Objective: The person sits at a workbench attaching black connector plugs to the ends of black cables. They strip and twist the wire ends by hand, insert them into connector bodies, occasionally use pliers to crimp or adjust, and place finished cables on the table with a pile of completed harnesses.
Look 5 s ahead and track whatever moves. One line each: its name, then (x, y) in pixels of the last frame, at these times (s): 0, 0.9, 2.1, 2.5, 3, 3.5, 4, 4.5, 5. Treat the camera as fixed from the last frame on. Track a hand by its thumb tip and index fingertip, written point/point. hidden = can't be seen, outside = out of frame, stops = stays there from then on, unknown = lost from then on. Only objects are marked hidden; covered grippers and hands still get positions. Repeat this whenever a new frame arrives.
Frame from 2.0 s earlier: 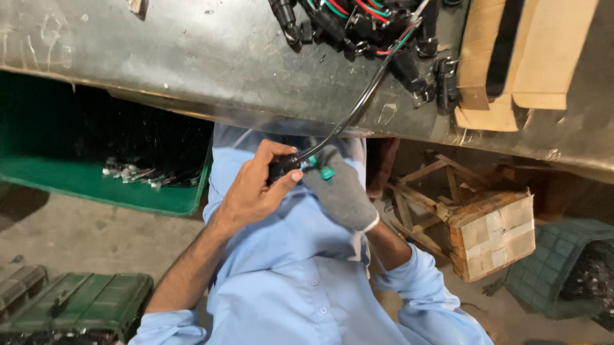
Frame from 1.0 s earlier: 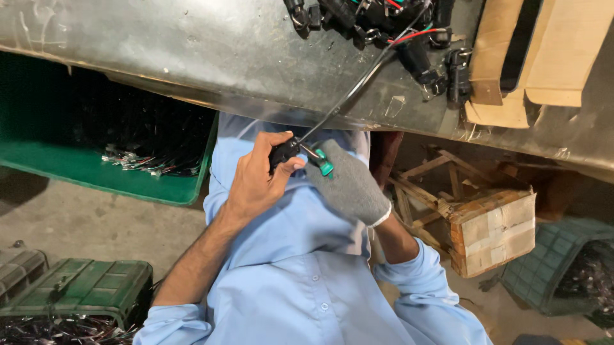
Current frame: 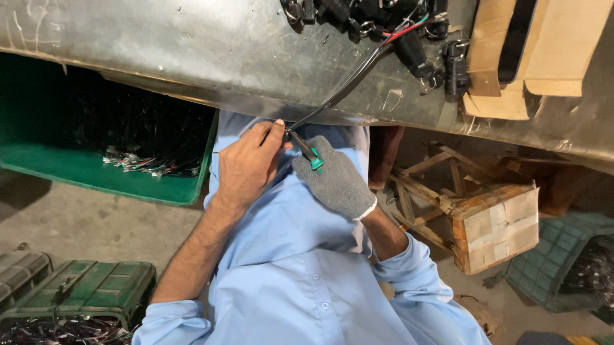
green and yellow needle-nose pliers: (314, 158) (321, 156) (346, 80) (345, 80) (350, 78) stops
black cable with switch connector: (345, 83) (360, 101) hidden hidden hidden hidden hidden hidden hidden
black cable with switch connector: hidden hidden hidden hidden (245, 62) (312, 146) (280, 142) (385, 136) (408, 164)
left hand: (284, 145)/(280, 123) (293, 160)/(291, 142) (194, 51)/(170, 31) unknown
right hand: (296, 163)/(312, 154) (299, 161)/(305, 140) (319, 88)/(344, 52) (325, 89)/(349, 55) (331, 155)/(343, 117) (327, 157)/(326, 149) (314, 158)/(308, 145) (317, 155)/(318, 145) (321, 166)/(324, 148)

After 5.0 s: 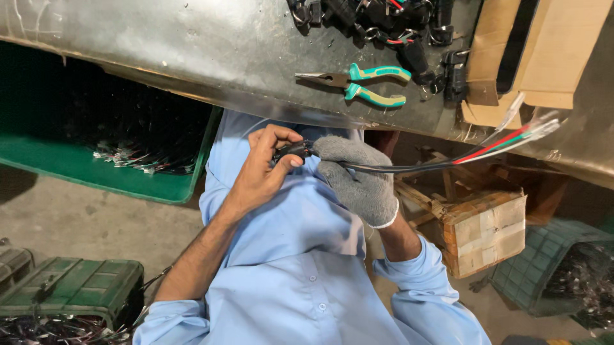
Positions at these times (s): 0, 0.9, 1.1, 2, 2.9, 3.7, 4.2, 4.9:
green and yellow needle-nose pliers: (353, 82) (353, 82) (353, 82) (353, 82) (319, 158) (314, 164) (307, 153) (316, 160)
black cable with switch connector: (408, 169) (385, 116) (377, 121) (358, 96) (366, 123) (349, 100) (349, 100) (356, 112)
left hand: (303, 160)/(297, 140) (311, 164)/(311, 146) (307, 161)/(310, 143) (293, 149)/(288, 122) (294, 170)/(291, 151) (290, 152)/(284, 128) (292, 148)/(279, 122) (297, 161)/(285, 135)
right hand: (322, 167)/(326, 150) (317, 161)/(323, 148) (312, 162)/(322, 139) (341, 125)/(368, 86) (310, 159)/(310, 143) (298, 167)/(313, 157) (295, 160)/(308, 147) (303, 168)/(308, 149)

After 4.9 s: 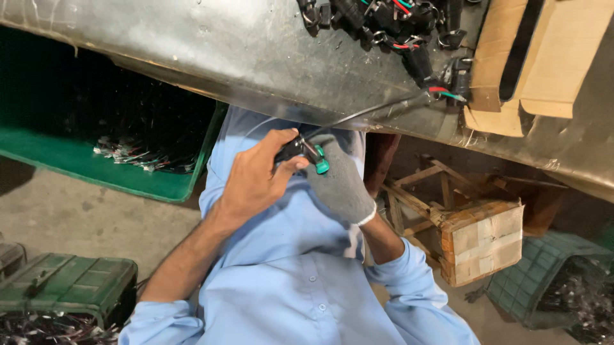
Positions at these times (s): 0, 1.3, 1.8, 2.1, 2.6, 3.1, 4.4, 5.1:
green and yellow needle-nose pliers: (319, 160) (356, 83) stops
black cable with switch connector: hidden hidden hidden (319, 105) (330, 143) (385, 114) (403, 121) (407, 131)
right hand: (307, 167)/(313, 149) (330, 88)/(357, 59) (395, 87)/(440, 47) (361, 131)/(358, 117) (335, 151)/(329, 141) (387, 122)/(364, 126) (441, 114)/(398, 135) (433, 131)/(386, 149)

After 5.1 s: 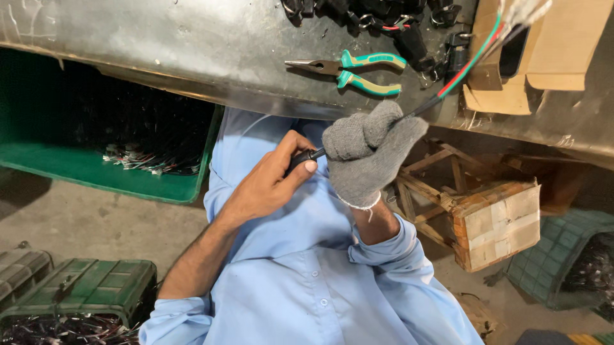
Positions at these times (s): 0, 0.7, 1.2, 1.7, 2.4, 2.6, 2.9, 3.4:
green and yellow needle-nose pliers: (345, 70) (345, 70) (359, 154) (342, 146) (323, 151) (327, 153) (326, 152) (325, 164)
black cable with switch connector: (398, 119) (348, 97) (368, 119) (362, 103) (360, 110) (370, 123) (367, 121) (348, 96)
left hand: (312, 165)/(308, 158) (294, 163)/(280, 131) (303, 173)/(295, 143) (309, 169)/(299, 143) (303, 176)/(298, 155) (298, 177)/(299, 156) (297, 177)/(299, 156) (299, 161)/(285, 137)
right hand: (423, 117)/(377, 140) (323, 118)/(361, 65) (337, 145)/(329, 138) (327, 145)/(326, 133) (319, 156)/(321, 148) (315, 154)/(318, 142) (318, 154)/(318, 142) (311, 169)/(323, 155)

